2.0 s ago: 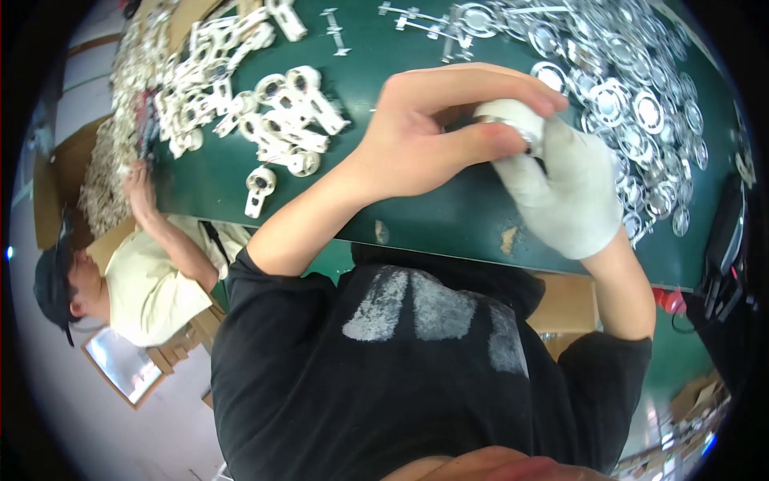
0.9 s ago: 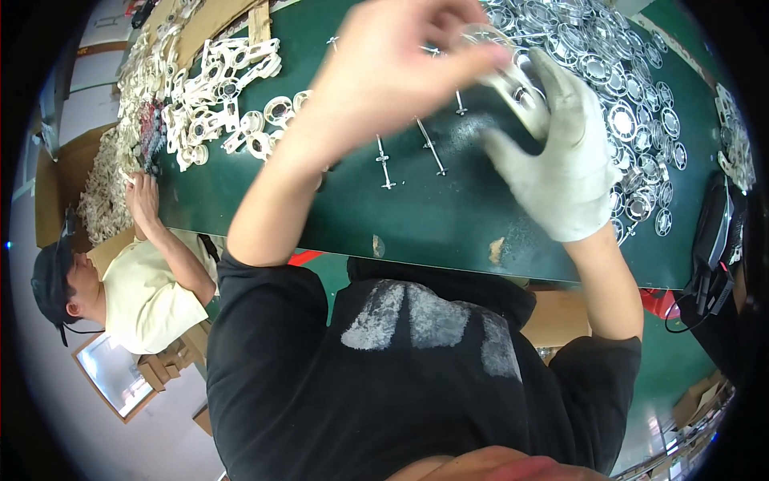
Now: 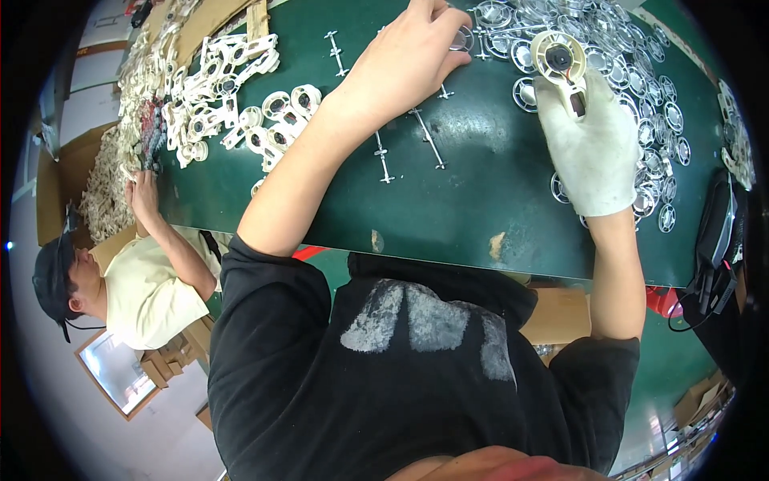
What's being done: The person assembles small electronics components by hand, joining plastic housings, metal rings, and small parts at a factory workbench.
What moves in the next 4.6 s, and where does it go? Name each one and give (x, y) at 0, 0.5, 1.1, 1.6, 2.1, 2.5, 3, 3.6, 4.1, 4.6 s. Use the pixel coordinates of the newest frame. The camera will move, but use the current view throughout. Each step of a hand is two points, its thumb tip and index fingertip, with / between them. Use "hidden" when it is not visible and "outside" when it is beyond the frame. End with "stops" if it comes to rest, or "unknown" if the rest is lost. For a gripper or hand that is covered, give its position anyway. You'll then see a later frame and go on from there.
white plastic fan housing: (562, 69) (556, 69) (563, 80) (498, 115) (555, 121) (482, 124) (491, 130) (487, 131) hidden hidden
round chrome grille: (460, 37) (447, 12) (495, 66) (458, 138) (414, 135) (471, 113) (476, 119) (487, 152) hidden hidden
chrome plastic sprue stick: (428, 138) (428, 138) (428, 138) (428, 138) (428, 138) (428, 138) (428, 138) (428, 138) (428, 138) (419, 122)
chrome plastic sprue stick: hidden (441, 74) (483, 134) (491, 211) (519, 208) hidden hidden hidden hidden hidden
left hand: (459, 52)/(460, 24) (447, 12)/(442, 7) (484, 57)/(485, 43) (446, 124)/(463, 111) (419, 102)/(445, 133) (472, 108)/(484, 88) (465, 153)/(476, 87) (487, 168)/(509, 107) outside (464, 223)/(492, 158)
right hand: (540, 84)/(553, 62) (531, 88)/(539, 66) (518, 80)/(542, 43) (476, 152)/(472, 150) (511, 154)/(510, 124) (486, 133)/(493, 98) (491, 140)/(498, 104) (469, 167)/(473, 143) (486, 126)/(494, 84) (508, 109)/(506, 75)

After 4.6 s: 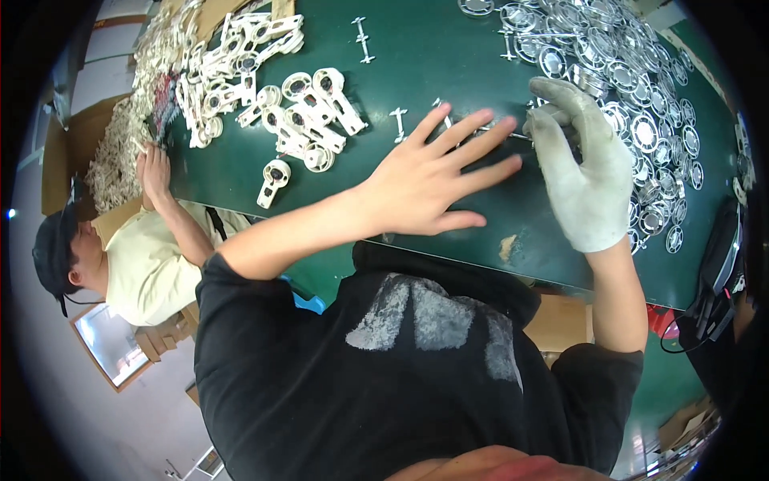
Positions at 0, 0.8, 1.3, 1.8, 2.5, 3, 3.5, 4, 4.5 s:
white plastic fan housing: (273, 182) (273, 182) (273, 182) (273, 182) (273, 182) (273, 182) (273, 182) (300, 143) (623, 112)
chrome plastic sprue stick: (399, 125) (351, 25) hidden hidden hidden hidden hidden hidden hidden
chrome plastic sprue stick: (445, 118) (507, 76) (507, 76) (507, 76) (507, 76) (497, 102) hidden hidden hidden
left hand: (477, 222)/(512, 161) (441, 14)/outside outside (373, 1)/outside outside (459, 95)/(490, 93) (356, 17)/(346, 3) (318, 152)/(294, 133) (590, 144)/(594, 80)
right hand: (535, 116)/(536, 82) (541, 120)/(542, 90) (525, 127)/(525, 94) (529, 129)/(532, 100) (525, 127)/(529, 100) (544, 119)/(548, 93) (552, 118)/(546, 93) (537, 127)/(531, 105) (566, 123)/(583, 85)

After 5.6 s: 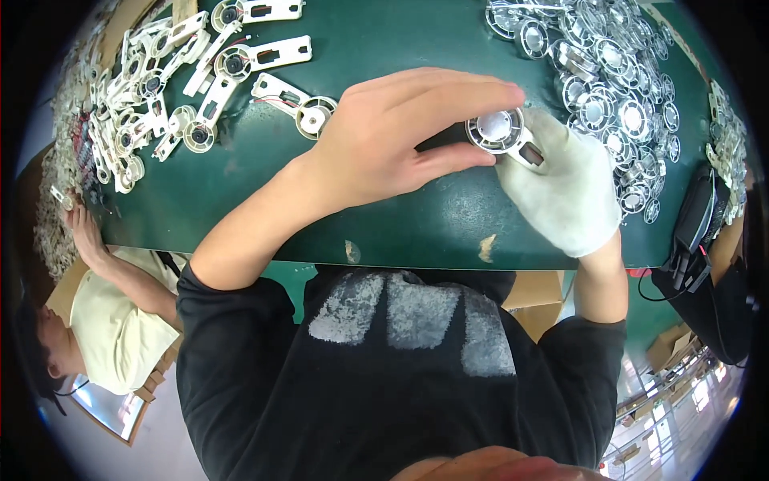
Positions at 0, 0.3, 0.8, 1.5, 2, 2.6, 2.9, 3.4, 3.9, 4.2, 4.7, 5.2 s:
white plastic fan housing: (517, 144) (516, 144) (509, 150) (497, 136) hidden hidden hidden hidden hidden hidden hidden hidden
round chrome grille: (495, 125) (495, 121) (487, 124) (487, 149) hidden hidden hidden hidden hidden hidden hidden hidden
white plastic fan housing: (250, 12) (250, 12) (250, 12) (250, 12) (250, 12) (506, 80) (537, 94) (515, 135) (517, 151) (529, 161) (490, 106) hidden
round chrome grille: hidden hidden hidden hidden outside outside outside (503, 111) (496, 126) (504, 147) (455, 96) hidden
left hand: (478, 154)/(511, 97) (484, 153)/(492, 105) (474, 157)/(475, 115) (502, 174)/(522, 111) outside (489, 85)/(499, 49) outside (448, 123)/(495, 116) (473, 160)/(490, 133) (474, 176)/(524, 116) (467, 67)/(476, 55) (235, 59)/(232, 29)
right hand: (501, 146)/(502, 120) (496, 150)/(499, 111) (487, 166)/(488, 128) (468, 167)/(472, 127) (482, 137)/(482, 92) (489, 113)/(523, 48) (511, 104)/(531, 75) (510, 153)/(492, 130) (493, 154)/(485, 139) (478, 168)/(469, 163) (466, 136)/(480, 104) (470, 148)/(475, 105)

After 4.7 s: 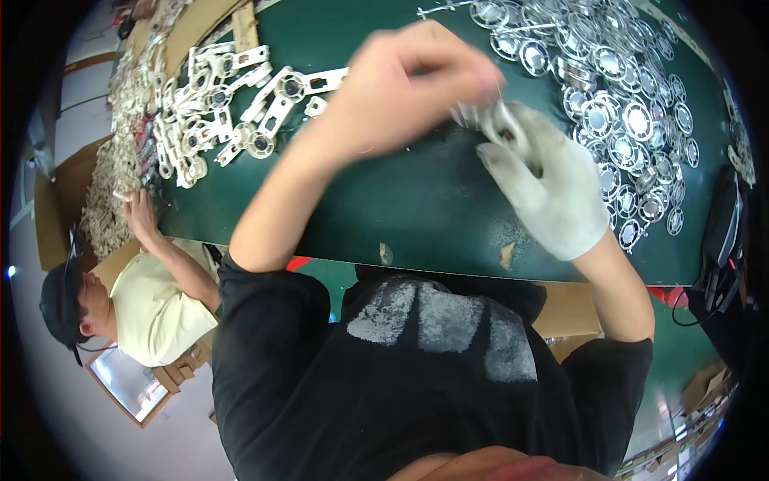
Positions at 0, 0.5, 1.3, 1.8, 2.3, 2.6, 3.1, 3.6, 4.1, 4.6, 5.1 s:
white plastic fan housing: (308, 84) (309, 84) (648, 50) (591, 62) (511, 137) (512, 149) (498, 158) hidden hidden hidden hidden
round chrome grille: (535, 57) (535, 57) (528, 57) (487, 127) (480, 124) (478, 142) (497, 172) hidden hidden hidden hidden
white plastic fan housing: (316, 107) (316, 107) (316, 107) (316, 107) (316, 107) (316, 107) (316, 107) (316, 107) (393, 117) (597, 97) (547, 128)
round chrome grille: hidden hidden hidden (504, 41) (504, 41) (504, 41) (504, 41) (504, 41) (504, 41) (499, 50) (509, 132)
left hand: (480, 89)/(489, 78) (288, 83)/(284, 57) (503, 85)/(522, 75) (483, 144)/(491, 105) (500, 161)/(484, 78) (497, 181)/(486, 100) (508, 194)/(523, 142) outside (389, 140)/(407, 102) (490, 101)/(502, 66) (514, 174)/(524, 93)
right hand: (484, 151)/(498, 122) (488, 162)/(490, 123) (636, 67)/(644, 56) (586, 90)/(587, 68) (522, 134)/(510, 163) (522, 152)/(510, 176) (481, 188)/(494, 170) (502, 147)/(503, 108) (491, 156)/(490, 120) (553, 107)/(554, 84) (535, 136)/(541, 118)

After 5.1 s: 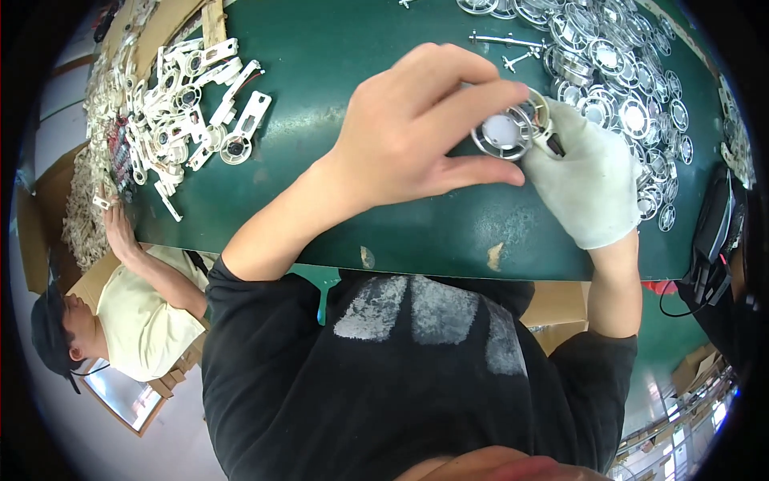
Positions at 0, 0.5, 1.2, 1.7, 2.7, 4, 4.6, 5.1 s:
white plastic fan housing: (541, 125) (531, 151) (507, 138) hidden hidden hidden hidden hidden
round chrome grille: (501, 130) (508, 130) (501, 148) hidden hidden hidden hidden hidden
white plastic fan housing: (244, 132) (244, 132) (244, 132) (244, 132) (465, 136) (496, 151) (513, 177) (476, 158)
round chrome grille: hidden hidden hidden outside outside (466, 138) (469, 155) (471, 171)
left hand: (504, 172)/(518, 89) (503, 166)/(525, 100) (519, 169)/(537, 125) (237, 2)/outside outside (468, 173)/(478, 109) (459, 184)/(502, 138) (479, 186)/(502, 155)
right hand: (527, 131)/(533, 113) (510, 155)/(518, 129) (478, 167)/(482, 134) (511, 143)/(502, 117) (483, 155)/(492, 116) (488, 165)/(496, 122) (468, 197)/(474, 183) (458, 188)/(485, 175)

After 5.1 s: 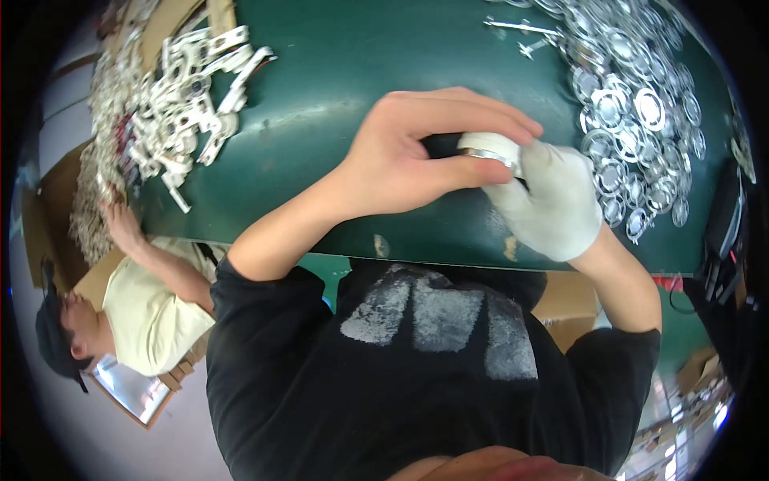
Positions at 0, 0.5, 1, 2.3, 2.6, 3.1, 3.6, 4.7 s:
white plastic fan housing: (246, 78) (246, 78) (457, 121) (522, 162) (560, 144) (542, 153) (514, 168) hidden
round chrome grille: hidden hidden hidden (514, 143) (549, 127) hidden hidden hidden
left hand: (497, 173)/(520, 141) (270, 11)/(248, 9) (429, 122)/(448, 73) (504, 179)/(512, 124) (539, 176)/(547, 118) (535, 189)/(555, 175) (529, 205)/(549, 164) (249, 134)/(227, 118)
right hand: (474, 175)/(502, 163) (485, 166)/(482, 129) (484, 140)/(503, 61) (528, 167)/(525, 142) (556, 143)/(556, 116) (556, 189)/(555, 176) (520, 177)/(521, 155) (513, 136)/(509, 110)

